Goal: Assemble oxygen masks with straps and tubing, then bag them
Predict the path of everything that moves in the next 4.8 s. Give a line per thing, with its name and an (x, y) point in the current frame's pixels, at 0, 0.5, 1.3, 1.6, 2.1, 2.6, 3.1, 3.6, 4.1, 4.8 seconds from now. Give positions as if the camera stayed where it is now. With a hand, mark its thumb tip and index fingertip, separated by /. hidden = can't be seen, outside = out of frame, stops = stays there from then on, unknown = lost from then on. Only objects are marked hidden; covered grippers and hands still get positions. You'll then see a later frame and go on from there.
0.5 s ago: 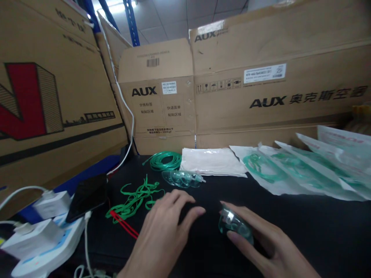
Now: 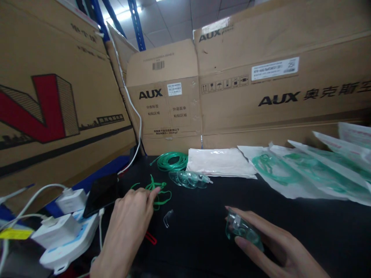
clear green oxygen mask: (242, 231) (240, 231) (258, 217) (258, 217) (256, 220) (260, 213) (259, 214) (258, 212) (259, 215) (257, 222)
green elastic strap: (150, 193) (161, 158) (222, 217) (214, 215) (215, 218) (218, 219) (222, 224) (226, 229) (234, 233) (240, 228)
left hand: (155, 190)/(152, 199) (171, 145)/(170, 130) (219, 201)/(218, 197) (207, 193)/(207, 191) (206, 207)/(214, 207) (214, 210)/(215, 215) (237, 211)/(240, 217) (240, 215)/(243, 221) (249, 216)/(259, 209) (247, 227)/(259, 216)
right hand: (235, 235)/(223, 211) (234, 237)/(224, 210) (252, 218)/(242, 199) (251, 219)/(242, 201) (250, 223)/(239, 205) (255, 216)/(254, 205) (254, 217)/(252, 207) (251, 219)/(252, 205) (255, 216)/(256, 199) (263, 221)/(256, 222)

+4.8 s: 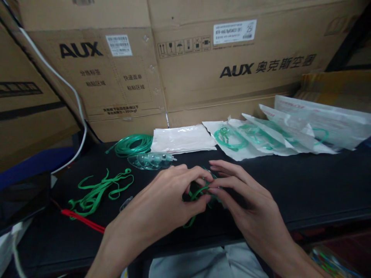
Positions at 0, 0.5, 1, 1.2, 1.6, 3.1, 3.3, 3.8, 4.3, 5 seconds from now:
clear green oxygen mask: (210, 189) (202, 179) (203, 180) (210, 184) (210, 183) (209, 184) (209, 185) (212, 181) (212, 181) (213, 192)
green elastic strap: (195, 199) (189, 190) (189, 185) (191, 201) (195, 193) (194, 198) (196, 200) (199, 203) (200, 201) (200, 216)
left hand: (202, 196)/(211, 184) (194, 187)/(202, 175) (195, 188)/(200, 177) (202, 185)/(208, 173) (181, 200)/(188, 204) (166, 184)/(176, 187) (174, 182)/(183, 187) (190, 181)/(196, 186) (189, 183)/(195, 187) (191, 185)/(200, 184)
right hand: (214, 187)/(208, 190) (224, 178)/(219, 182) (218, 182)/(217, 173) (206, 195)/(206, 165) (206, 195)/(203, 169) (206, 203)/(205, 181) (206, 203)/(206, 180) (206, 201)/(213, 178) (207, 199)/(215, 178) (207, 204)/(212, 184)

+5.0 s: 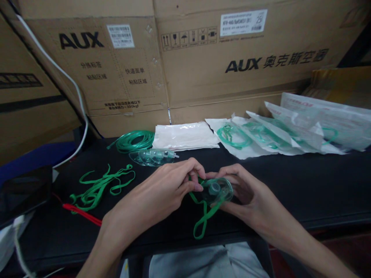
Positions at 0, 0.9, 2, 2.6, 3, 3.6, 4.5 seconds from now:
clear green oxygen mask: (217, 191) (220, 198) (227, 184) (223, 199) (217, 201) (207, 190) (217, 179)
green elastic strap: (203, 215) (206, 208) (184, 184) (212, 185) (208, 185) (197, 179) (214, 194)
left hand: (195, 182)/(204, 182) (208, 188)/(213, 188) (164, 191)/(162, 189) (224, 195)/(220, 184) (213, 190)/(218, 185) (201, 181)/(204, 175) (207, 174)/(215, 181)
right hand: (211, 202)/(217, 182) (214, 188)/(210, 185) (234, 172)/(231, 176) (225, 182)/(221, 190) (224, 182)/(220, 191) (233, 176)/(231, 182) (224, 176)/(216, 178)

